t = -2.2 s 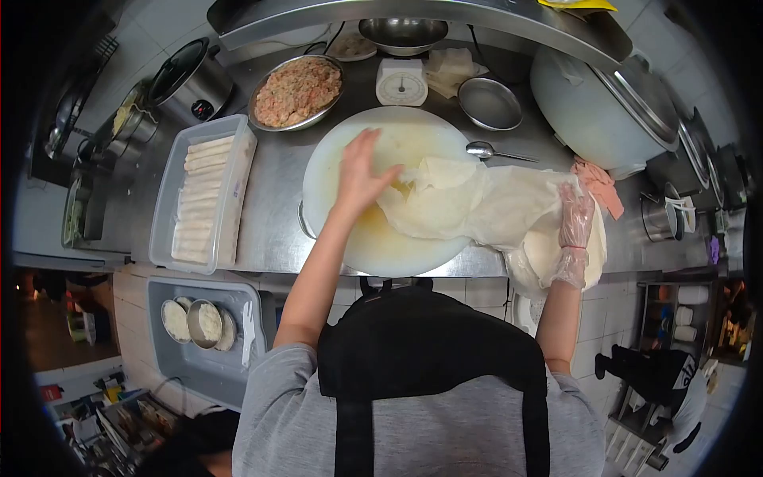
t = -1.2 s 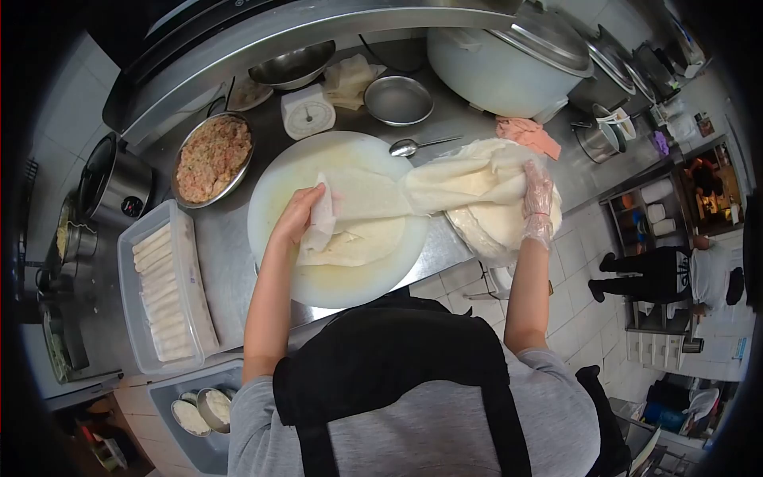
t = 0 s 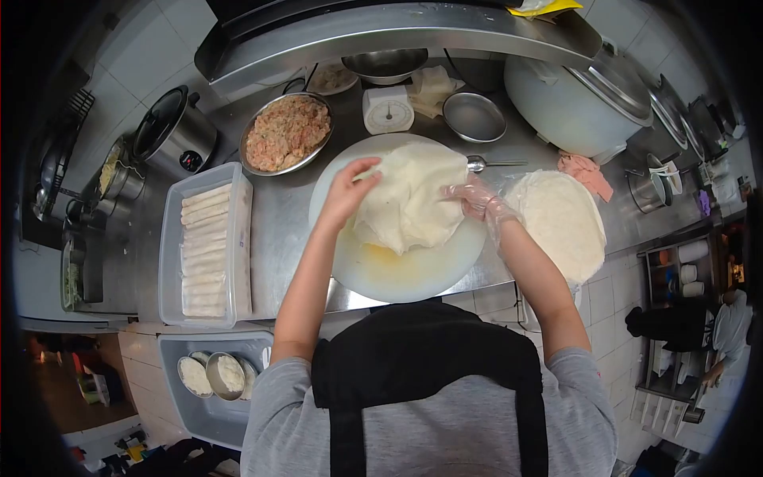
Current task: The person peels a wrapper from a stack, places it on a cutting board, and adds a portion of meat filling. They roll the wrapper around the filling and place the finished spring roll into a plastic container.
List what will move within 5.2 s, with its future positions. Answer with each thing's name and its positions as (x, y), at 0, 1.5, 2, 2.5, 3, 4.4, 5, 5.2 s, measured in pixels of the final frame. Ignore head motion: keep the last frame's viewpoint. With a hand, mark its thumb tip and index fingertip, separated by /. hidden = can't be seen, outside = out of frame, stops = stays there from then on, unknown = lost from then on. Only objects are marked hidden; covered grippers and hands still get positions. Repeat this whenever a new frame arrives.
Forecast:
stack of round wrappers: (558, 227) (558, 227) (558, 227) (558, 227) (631, 229) (623, 223) (659, 226) (668, 227)
left hand: (378, 177)/(375, 162) (353, 194)/(352, 182) (341, 208)/(340, 200) (514, 212)/(519, 217) (527, 215)/(524, 209) (519, 225)/(522, 215) (567, 215)/(570, 206) (545, 198)/(563, 213)
right hand: (442, 190)/(443, 181) (450, 64)/(454, 53) (438, 69)/(442, 58) (571, 256)/(589, 241) (557, 253)/(562, 241) (552, 240)/(553, 242) (568, 244)/(580, 227) (581, 263)/(587, 244)

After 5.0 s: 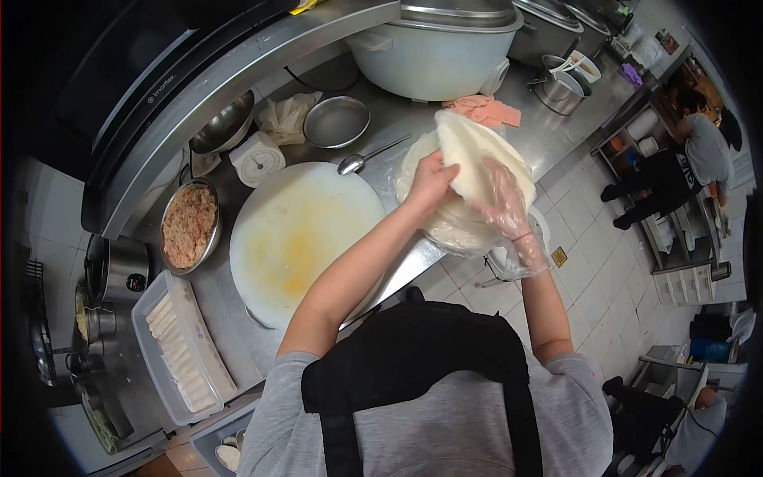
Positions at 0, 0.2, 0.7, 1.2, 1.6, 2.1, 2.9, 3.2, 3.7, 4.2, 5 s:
stack of round wrappers: (477, 161) (481, 167) (497, 109) (465, 182) (465, 177) (467, 177) (461, 167) (460, 165) (456, 159) (510, 124) (535, 95)
left hand: (460, 169)/(462, 157) (421, 169)/(453, 170) (436, 87)/(455, 94) (415, 190)/(439, 194) (423, 216)/(421, 196) (438, 220)/(427, 189) (436, 201)/(421, 174) (432, 194)/(422, 166) (427, 171)/(420, 163) (442, 171)/(421, 145) (456, 179)/(450, 165)
right hand: (474, 199)/(479, 175) (501, 209)/(495, 188) (562, 124)/(549, 104) (527, 178)/(526, 162) (450, 222)/(447, 202) (449, 229)/(449, 206) (462, 178)/(457, 168) (469, 164)/(461, 155) (470, 139)/(471, 139) (532, 83)/(522, 77) (574, 36)/(561, 27)

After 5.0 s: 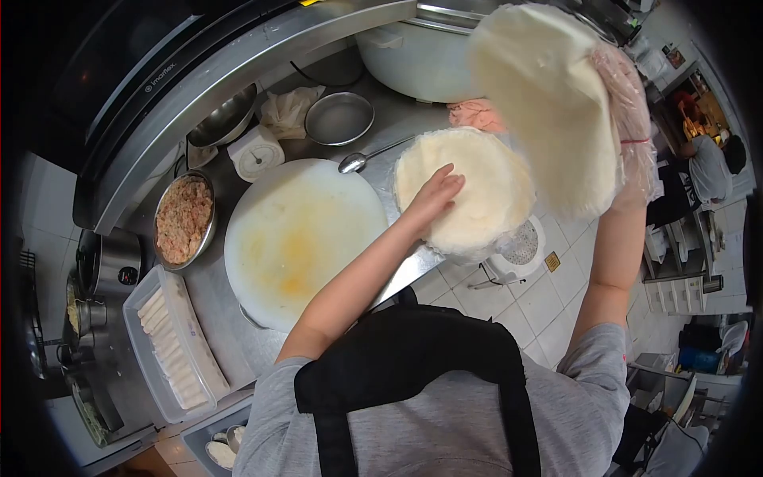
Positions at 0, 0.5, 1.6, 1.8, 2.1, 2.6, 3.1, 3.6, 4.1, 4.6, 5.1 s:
stack of round wrappers: (548, 107) (459, 189) (456, 170) (457, 165) (444, 184) (451, 182) (457, 181) (457, 184) (462, 180) (467, 188) (468, 192)
thin round spring roll wrapper: hidden hidden hidden hidden hidden hidden hidden hidden hidden (446, 172) (465, 176)
left hand: (461, 185)/(454, 169) (420, 226)/(420, 206) (416, 169)/(429, 161) (435, 142)/(473, 144) (391, 182)/(428, 189) (399, 209)/(401, 203) (390, 189)/(393, 192) (402, 185)/(405, 190) (412, 195)/(412, 191) (428, 188)/(426, 179) (446, 212)/(438, 178)
right hand: (594, 53)/(582, 42) (488, 177)/(488, 166) (459, 175)/(461, 161) (470, 119)/(472, 103) (461, 147)/(460, 140) (426, 230)/(426, 213) (402, 194)/(405, 189) (415, 188)/(414, 191) (416, 186)/(420, 188) (443, 177)/(443, 175) (476, 188)/(478, 186)

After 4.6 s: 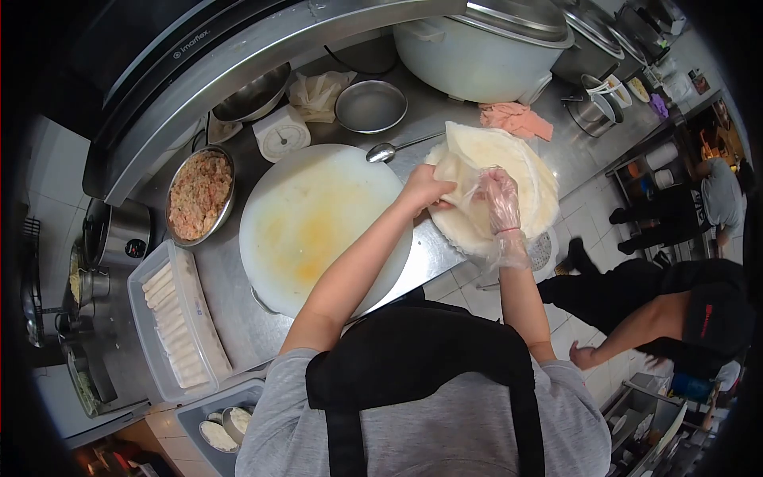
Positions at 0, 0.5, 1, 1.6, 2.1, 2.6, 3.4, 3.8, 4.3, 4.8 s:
thin round spring roll wrapper: (477, 173) (495, 179) (485, 174) (489, 179) (484, 172) (485, 188) (494, 151) (479, 111) (471, 130) (476, 123)
left hand: (457, 187)/(455, 177) (474, 213)/(468, 178) (470, 215)/(457, 179) (451, 221)/(439, 172) (506, 226)/(498, 203) (526, 229)/(513, 219) (498, 251)/(505, 239) (474, 184)/(460, 151) (465, 186)/(455, 159) (463, 190)/(458, 162)
right hand: (474, 177)/(473, 175) (505, 192)/(507, 190) (485, 207)/(490, 194) (535, 165)/(538, 165) (522, 161)/(522, 159) (505, 219)/(521, 206) (542, 122)/(542, 119) (493, 54)/(495, 53) (482, 134)/(474, 104) (471, 104)/(476, 104)

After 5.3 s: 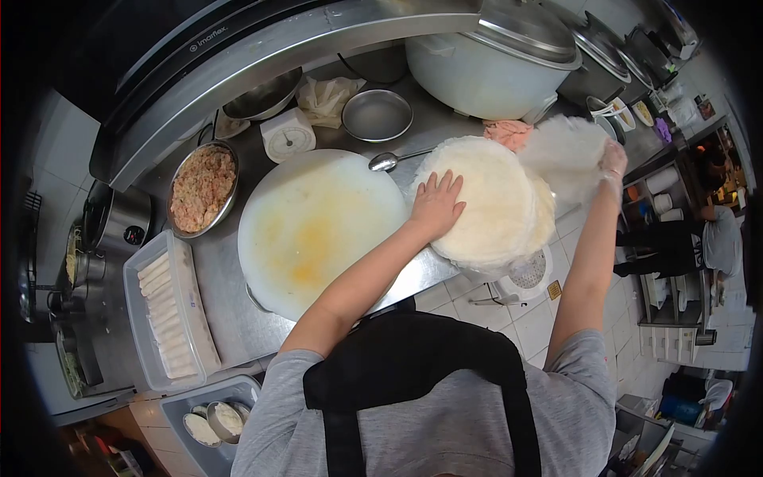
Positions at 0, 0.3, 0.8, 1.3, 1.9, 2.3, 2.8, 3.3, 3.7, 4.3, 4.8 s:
thin round spring roll wrapper: (563, 157) (617, 172) (347, 247) (299, 248) (315, 237) stops
portion of meat filling: hidden hidden hidden hidden hidden hidden hidden (216, 185) (229, 109) hidden hidden
left hand: (461, 204)/(458, 177) (462, 199)/(457, 172) (286, 217)/(356, 200) (269, 278)/(271, 266) (268, 263)/(243, 240) (214, 263)/(206, 254) (197, 228)/(189, 231) (194, 231)/(187, 231) (197, 237)/(189, 237) (234, 305)/(221, 296) (241, 319)/(230, 310)
right hand: (609, 140)/(605, 140) (638, 131)/(632, 130) (395, 194)/(385, 170) (318, 212)/(322, 209) (362, 208)/(365, 192) (265, 195)/(264, 173) (205, 198)/(197, 170) (208, 185)/(203, 174) (219, 99)/(223, 82) unknown

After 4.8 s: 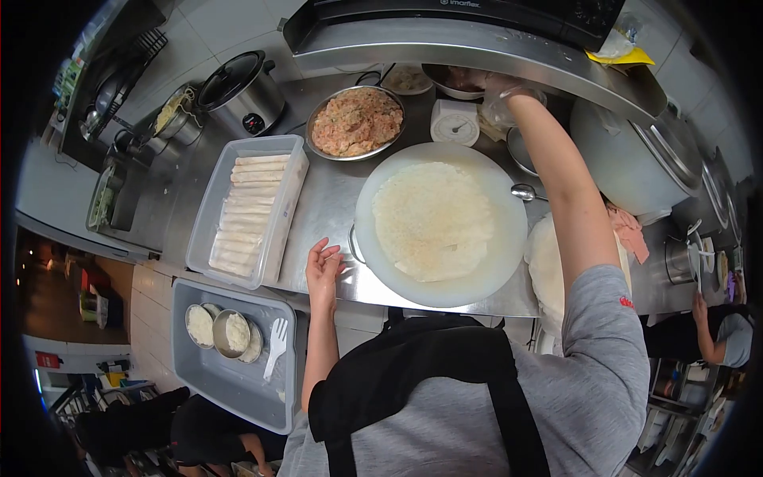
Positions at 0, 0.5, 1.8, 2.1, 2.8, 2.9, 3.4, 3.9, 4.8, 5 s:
portion of meat filling: hidden (462, 79) hidden hidden (435, 223) (429, 226) (430, 222) (424, 225) (416, 223) (409, 227)
left hand: (336, 252)/(327, 239) (325, 262)/(315, 248) (428, 83)/(419, 73) (443, 85)/(434, 69) (410, 274)/(413, 262) (410, 282)/(413, 267) (410, 283)/(412, 268) unknown

